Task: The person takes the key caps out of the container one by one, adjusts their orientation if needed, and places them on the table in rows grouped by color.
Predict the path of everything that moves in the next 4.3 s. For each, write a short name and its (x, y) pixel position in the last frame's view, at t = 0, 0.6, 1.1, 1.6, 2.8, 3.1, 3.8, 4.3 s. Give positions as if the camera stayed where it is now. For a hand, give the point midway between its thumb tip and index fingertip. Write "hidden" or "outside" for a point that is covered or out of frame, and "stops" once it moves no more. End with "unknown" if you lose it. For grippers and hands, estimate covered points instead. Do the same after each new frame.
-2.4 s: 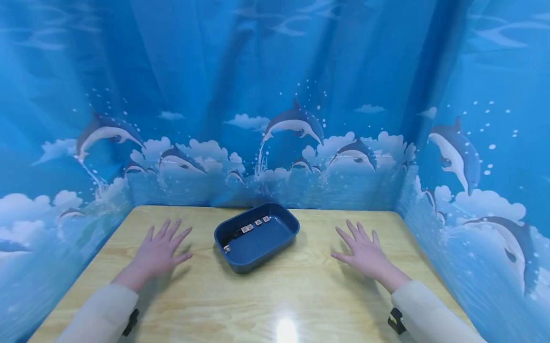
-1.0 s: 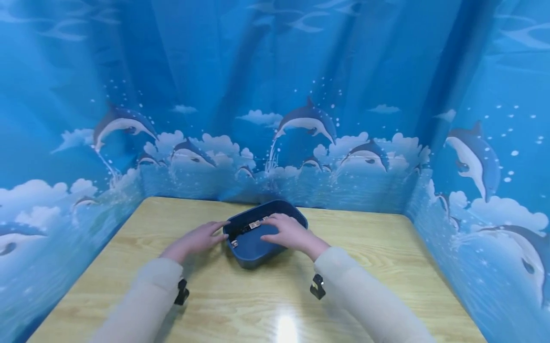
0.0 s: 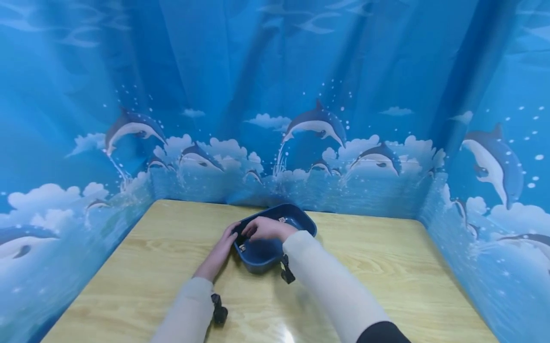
black key cap: hidden (247, 244) (249, 247) (265, 248) (297, 242) (304, 247) (315, 262) (311, 268)
right hand: (244, 238) (243, 245) (248, 250) (264, 248) (293, 245) (300, 250) (312, 265) (307, 271)

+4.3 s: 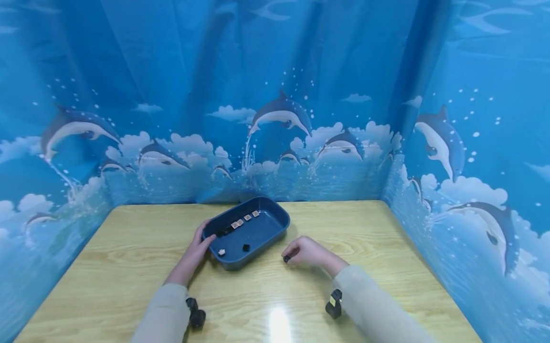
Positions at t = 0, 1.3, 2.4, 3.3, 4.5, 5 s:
black key cap: (246, 248) (246, 248) (246, 248) (246, 248) (250, 241) (262, 225)
right hand: (284, 261) (284, 250) (260, 237) (245, 241) (250, 242) (261, 229)

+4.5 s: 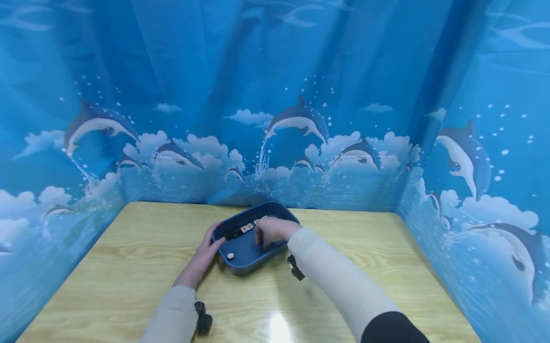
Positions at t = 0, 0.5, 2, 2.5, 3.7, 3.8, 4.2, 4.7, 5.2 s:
black key cap: (260, 246) (273, 231) (301, 250) (300, 258) stops
right hand: (260, 247) (272, 235) (297, 253) (296, 261) stops

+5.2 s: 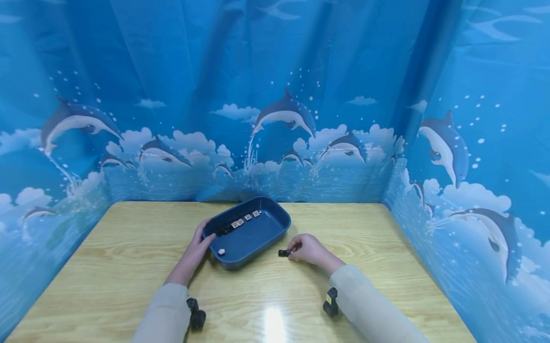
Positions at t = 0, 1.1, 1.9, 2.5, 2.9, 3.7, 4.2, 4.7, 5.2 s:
black key cap: (225, 231) (225, 231) (225, 231) (225, 231) (225, 231) (230, 235) (236, 239) (246, 233) (260, 232)
right hand: (287, 255) (287, 243) (251, 229) (231, 232) (224, 235) (226, 241) (231, 245) (243, 238) (257, 234)

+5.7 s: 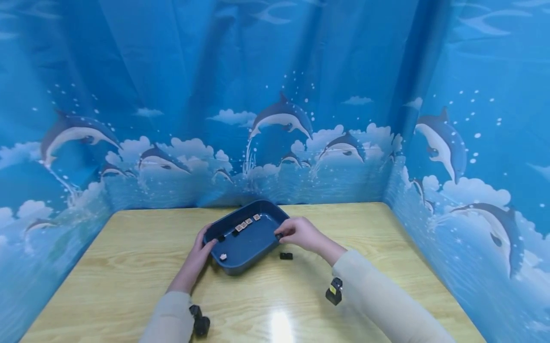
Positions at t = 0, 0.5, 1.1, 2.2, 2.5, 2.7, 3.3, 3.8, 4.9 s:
black key cap: (279, 236) (294, 250) (296, 255) stops
right hand: (276, 238) (293, 252) (294, 257) (292, 257) (291, 258) (291, 258) (293, 255) (285, 237) (236, 235)

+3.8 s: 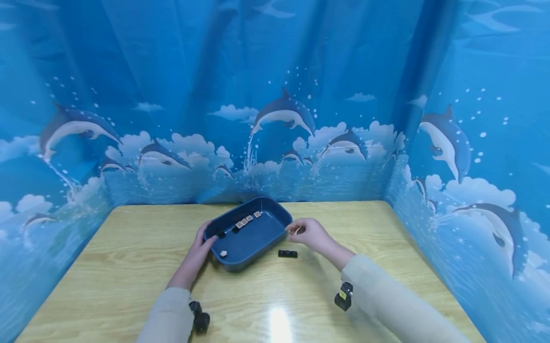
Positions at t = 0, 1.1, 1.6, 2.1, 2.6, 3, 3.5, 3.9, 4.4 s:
black key cap: (235, 230) (235, 230) (235, 230) (240, 232) (248, 233) (254, 234) (268, 224) (279, 226) (294, 235)
right hand: (286, 235) (237, 232) (233, 236) (237, 240) unknown

